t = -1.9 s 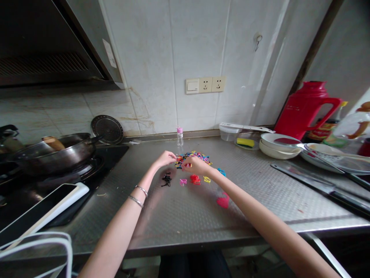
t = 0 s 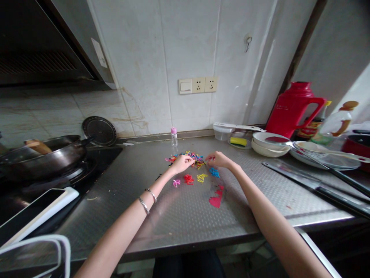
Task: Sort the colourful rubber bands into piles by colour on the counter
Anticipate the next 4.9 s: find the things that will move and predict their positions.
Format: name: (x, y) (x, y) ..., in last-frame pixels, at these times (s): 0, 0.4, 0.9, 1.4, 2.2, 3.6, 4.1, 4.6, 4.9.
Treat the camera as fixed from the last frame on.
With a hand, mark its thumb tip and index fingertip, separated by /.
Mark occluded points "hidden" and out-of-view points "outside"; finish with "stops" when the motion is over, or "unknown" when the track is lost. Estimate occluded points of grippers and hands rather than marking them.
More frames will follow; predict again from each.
left hand: (195, 161)/(195, 164) (174, 154)/(175, 157) (174, 158)/(175, 161) (175, 160)/(176, 161) (177, 165)/(178, 166) (192, 164)/(191, 167) (189, 165)/(188, 167) (186, 163)/(186, 162) (186, 162)/(185, 162)
right hand: (209, 163)/(206, 161) (208, 164)/(205, 164) (205, 168)/(203, 169) (207, 164)/(204, 164) (204, 165)/(202, 166) (194, 162)/(193, 162) (202, 158)/(201, 158) (206, 172)/(205, 173) (206, 168)/(203, 169)

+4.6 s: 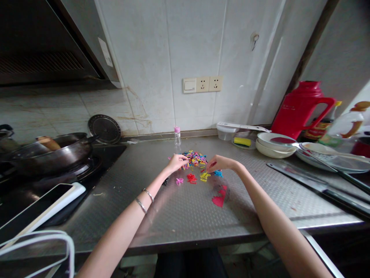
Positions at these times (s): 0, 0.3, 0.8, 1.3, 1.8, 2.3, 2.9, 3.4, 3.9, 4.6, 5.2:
red rubber band: hidden hidden hidden hidden hidden (179, 167) (183, 167) (191, 176) hidden hidden hidden
left hand: (189, 162)/(189, 161) (189, 161)/(189, 161) (186, 159)/(186, 159) (178, 161)/(177, 162) (180, 169)/(178, 170) (178, 168)/(178, 169) (181, 167)/(181, 169) (191, 177)/(191, 177) (189, 169)/(189, 170) (187, 168)/(188, 169) (194, 170)/(191, 171)
right hand: (209, 171)/(208, 172) (209, 167)/(206, 168) (205, 170)/(203, 170) (202, 169)/(201, 170) (195, 174)/(192, 175) (199, 166)/(197, 167) (204, 163)/(202, 163) (207, 166)/(204, 165) (207, 166)/(205, 168) (208, 171)/(207, 173) (208, 164)/(207, 166)

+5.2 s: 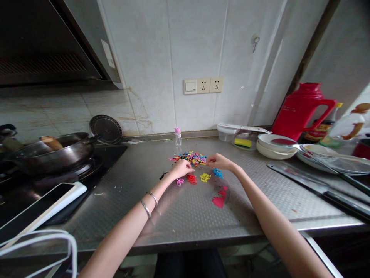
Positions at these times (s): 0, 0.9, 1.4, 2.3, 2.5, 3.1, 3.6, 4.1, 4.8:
left hand: (195, 170)/(191, 172) (197, 172)/(199, 173) (200, 170)/(200, 170) (182, 158)/(182, 160) (181, 158)/(182, 160) (179, 159)/(180, 161) (173, 166)/(174, 166) (173, 165)/(174, 166) (173, 160)/(173, 161)

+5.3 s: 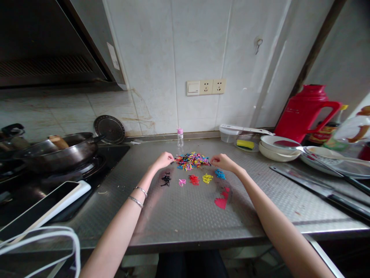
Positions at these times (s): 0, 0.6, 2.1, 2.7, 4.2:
yellow rubber band: (174, 161) (205, 176) hidden hidden hidden
black rubber band: hidden hidden (188, 167) (171, 175) hidden
left hand: (175, 160)/(175, 162) (204, 177)/(205, 178) (174, 152)/(174, 155) (174, 157)/(174, 158) (166, 177)/(166, 177)
right hand: (213, 163)/(212, 165) (214, 162)/(212, 164) (191, 167)/(190, 168) (175, 177)/(175, 177) (211, 159)/(211, 161)

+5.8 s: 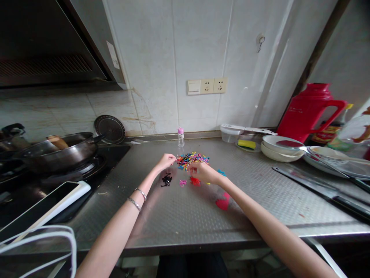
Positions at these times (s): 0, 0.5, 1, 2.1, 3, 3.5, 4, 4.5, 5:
blue rubber band: hidden hidden (179, 166) (222, 174) hidden hidden hidden hidden hidden
left hand: (177, 159)/(178, 162) (179, 166)/(179, 166) (179, 168)/(179, 169) (221, 174)/(222, 172) (176, 155)/(178, 155) (177, 156)/(178, 156) (178, 157)/(179, 158) (181, 159)/(181, 161) (182, 160)/(181, 162)
right hand: (194, 173)/(189, 171) (189, 181)/(184, 178) (209, 157)/(205, 156) (218, 157)/(215, 156) (211, 159)/(208, 156) (212, 159)/(211, 159) (220, 160)/(218, 162) (224, 167)/(221, 168) (209, 160)/(205, 160)

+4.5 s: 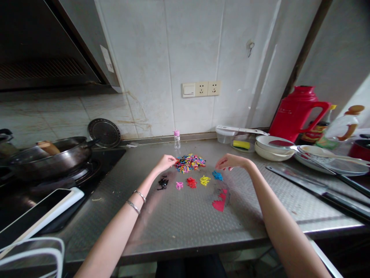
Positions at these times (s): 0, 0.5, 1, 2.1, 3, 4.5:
yellow rubber band: hidden hidden (203, 163) (190, 172) (192, 183) (192, 183)
left hand: (178, 162)/(178, 163) (178, 162)/(178, 164) (178, 163)/(178, 165) (179, 171)/(180, 171) (186, 178)/(186, 178) (178, 152)/(177, 153)
right hand: (220, 168)/(217, 169) (205, 161)/(202, 161) (207, 166)/(203, 165) (195, 178)/(190, 179) (200, 172)/(196, 173) (210, 166)/(206, 165)

